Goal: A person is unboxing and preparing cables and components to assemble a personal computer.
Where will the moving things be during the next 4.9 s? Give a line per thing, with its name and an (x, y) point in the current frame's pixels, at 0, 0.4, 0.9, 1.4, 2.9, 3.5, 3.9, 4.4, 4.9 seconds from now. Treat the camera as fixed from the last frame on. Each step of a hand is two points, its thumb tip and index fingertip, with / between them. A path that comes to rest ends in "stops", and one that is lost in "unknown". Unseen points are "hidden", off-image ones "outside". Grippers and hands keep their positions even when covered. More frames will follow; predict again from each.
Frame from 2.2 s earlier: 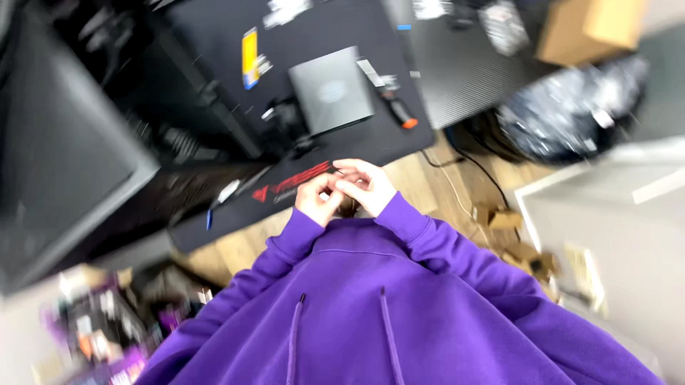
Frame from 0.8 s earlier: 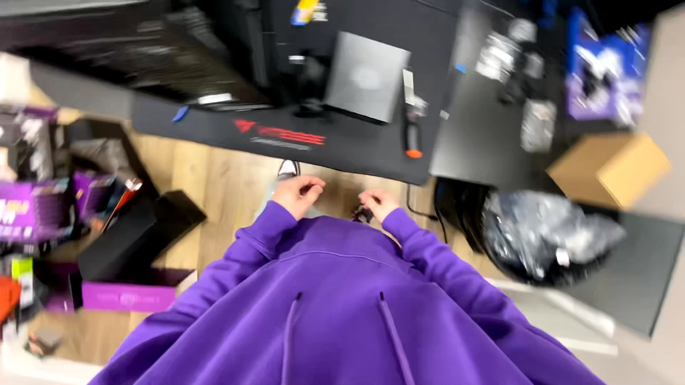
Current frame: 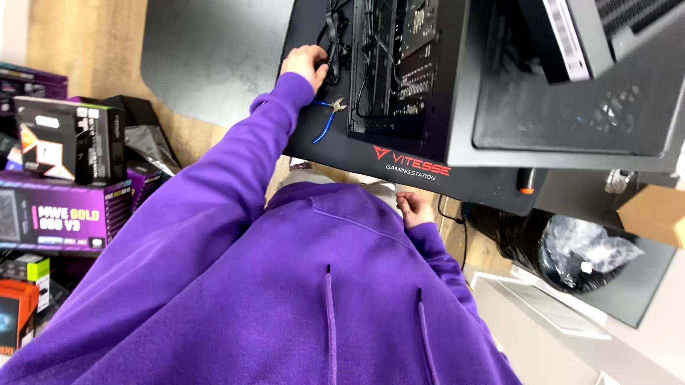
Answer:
black flat power cable bundle: (333, 41) (327, 43) (280, 23) (325, 118) (315, 156) (298, 145) (311, 177) (301, 152) (298, 145)
left hand: (324, 68)/(322, 62) (315, 65)/(316, 63) (262, 40)/(263, 35) (286, 151)/(295, 138) (291, 157)/(301, 154) (277, 155)/(284, 149) (295, 162)/(302, 170) (285, 152)/(288, 143) (277, 149)/(282, 159)
right hand: (399, 200)/(396, 197) (393, 203)/(389, 201) (377, 192)/(374, 190) (321, 142)/(312, 119) (320, 152)/(319, 194) (318, 146)/(300, 180) (314, 174)/(336, 160) (308, 168)/(292, 188) (292, 161)/(308, 142)

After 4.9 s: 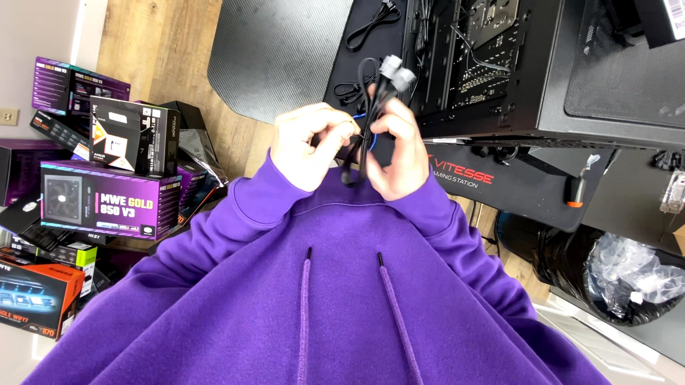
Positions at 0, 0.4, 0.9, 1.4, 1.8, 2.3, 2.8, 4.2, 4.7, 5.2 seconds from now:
black flat power cable bundle: (369, 123) (372, 139) (378, 158) (418, 196) (502, 208) (513, 124) (526, 130) hidden hidden hidden
black SATA power cable bundle: (349, 92) (349, 92) (349, 92) (349, 92) hidden hidden hidden (367, 72) (358, 132) (347, 136)
thin black twist tie: hidden hidden hidden hidden (501, 249) (595, 278) hidden hidden hidden hidden
left hand: (352, 124)/(354, 136) (353, 131)/(358, 124) (362, 142)/(357, 102) (389, 181)/(404, 168) (478, 208)/(465, 198) (515, 155)/(492, 150) (489, 211)/(491, 212) (362, 94)/(354, 77) (355, 136)/(350, 122) (339, 133)/(340, 129)
right hand: (355, 144)/(375, 124) (366, 133)/(362, 145) (386, 126)/(369, 175) (418, 191)/(414, 212) (520, 245)/(493, 267) (606, 276)/(588, 285) (659, 319)/(638, 308) (421, 232)/(418, 229) (351, 145)/(357, 133) (361, 132)/(357, 139)

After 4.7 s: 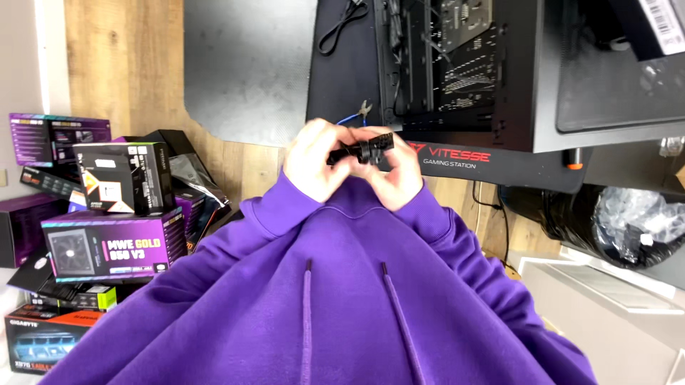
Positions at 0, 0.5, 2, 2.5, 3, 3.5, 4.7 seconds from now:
black SATA power cable bundle: (362, 150) (348, 162) (381, 176) (350, 164) (349, 190) (344, 178) (349, 163)
left hand: (358, 153)/(351, 140) (344, 157)/(344, 153) (353, 168)/(356, 164) (341, 160)/(343, 159) (340, 159)/(342, 160) (333, 146)/(337, 147) (333, 145)/(335, 140)
right hand: (355, 163)/(359, 148) (364, 147)/(360, 155) (372, 156)/(368, 183) (379, 164)/(358, 203) (352, 160)/(348, 186) (358, 165)/(354, 155) (339, 172)/(350, 153)

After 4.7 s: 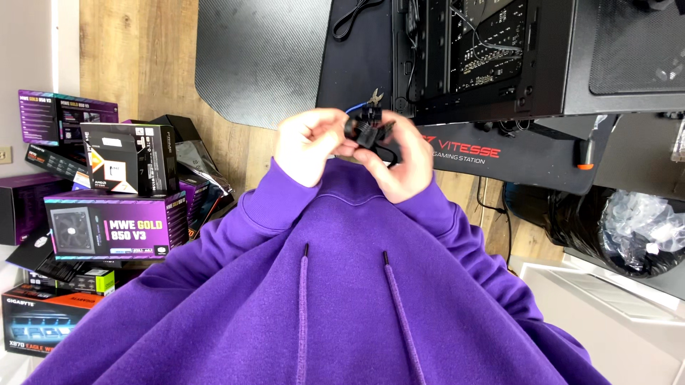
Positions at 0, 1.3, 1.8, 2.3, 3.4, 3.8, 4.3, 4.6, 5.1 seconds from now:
black SATA power cable bundle: (369, 134) (379, 161) (376, 160) (379, 156) (380, 155) (379, 156) (381, 157) (380, 154) (385, 165)
thin black twist tie: hidden hidden hidden (367, 130) (362, 128) (366, 132) (372, 137) (369, 135) (461, 182)
left hand: (350, 123)/(351, 119) (357, 129)/(355, 125) (358, 130)/(360, 130) (359, 125)/(365, 125) (355, 129)/(359, 126) (359, 126)/(360, 127) (363, 140)/(369, 135) (359, 136)/(363, 133) (404, 181)/(390, 159)
right hand: (355, 149)/(367, 131) (374, 124)/(366, 153) (372, 124)/(364, 152) (377, 117)/(367, 147) (374, 120)/(371, 152) (372, 122)/(370, 155) (381, 119)/(371, 150) (382, 123)/(371, 147) (391, 145)/(384, 159)

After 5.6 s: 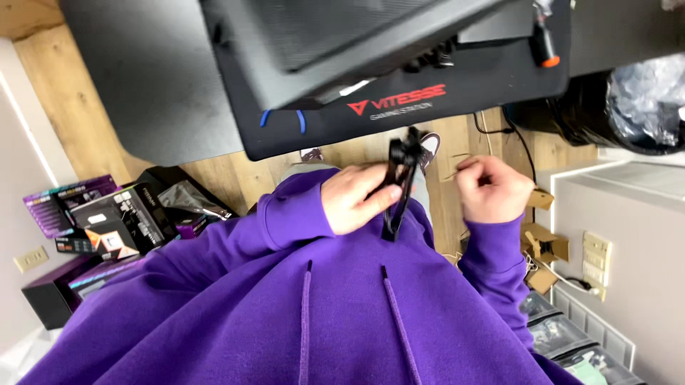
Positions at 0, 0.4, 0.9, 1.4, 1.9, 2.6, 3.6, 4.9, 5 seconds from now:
black SATA power cable bundle: (399, 180) (414, 1) outside (426, 25) (426, 25) hidden hidden hidden hidden
black PCIe power cable bundle: hidden hidden hidden hidden hidden outside (29, 238) (12, 217) (13, 213)
thin black twist tie: (458, 167) (591, 208) outside hidden hidden hidden hidden hidden hidden
thin black twist tie: hidden hidden hidden hidden hidden hidden (143, 198) (156, 188) (155, 190)
left hand: (401, 191)/(397, 188) (452, 24)/(428, 31) (492, 18)/(478, 0) (520, 108)/(525, 106) (227, 144)/(237, 144) (233, 23)/(220, 13) (136, 197)/(170, 191) (129, 187)/(156, 179) (129, 182)/(149, 172)
right hand: (469, 168)/(457, 170) (627, 176)/(608, 173) outside (560, 138)/(563, 135) (468, 135)/(469, 135) (395, 187)/(395, 187) (140, 198)/(134, 180) (162, 187)/(168, 192) (158, 191)/(162, 196)

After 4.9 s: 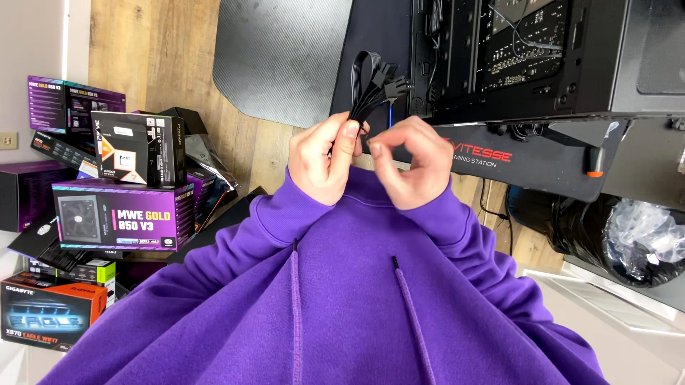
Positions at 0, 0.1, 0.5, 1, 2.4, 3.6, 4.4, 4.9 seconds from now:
black PCIe power cable bundle: (362, 107) (363, 106) (363, 102) (372, 103) (373, 100) (356, 85) (375, 95) (364, 86)
thin black twist tie: (366, 136) (364, 137) (369, 118) (369, 125) (382, 112) hidden (385, 102) hidden
left hand: (351, 125)/(367, 129) (351, 120)/(364, 120) (352, 117)/(361, 112) (358, 119)/(364, 113) (360, 112)/(369, 126) (356, 98)/(362, 104) (372, 111)/(378, 112) (364, 100)/(362, 95)
right hand: (372, 138)/(369, 144) (369, 140)/(365, 145) (374, 124)/(373, 119) (377, 128)/(372, 138) (393, 100)/(388, 116) (376, 114)/(375, 118) (390, 96)/(385, 109) (382, 99)/(377, 110)

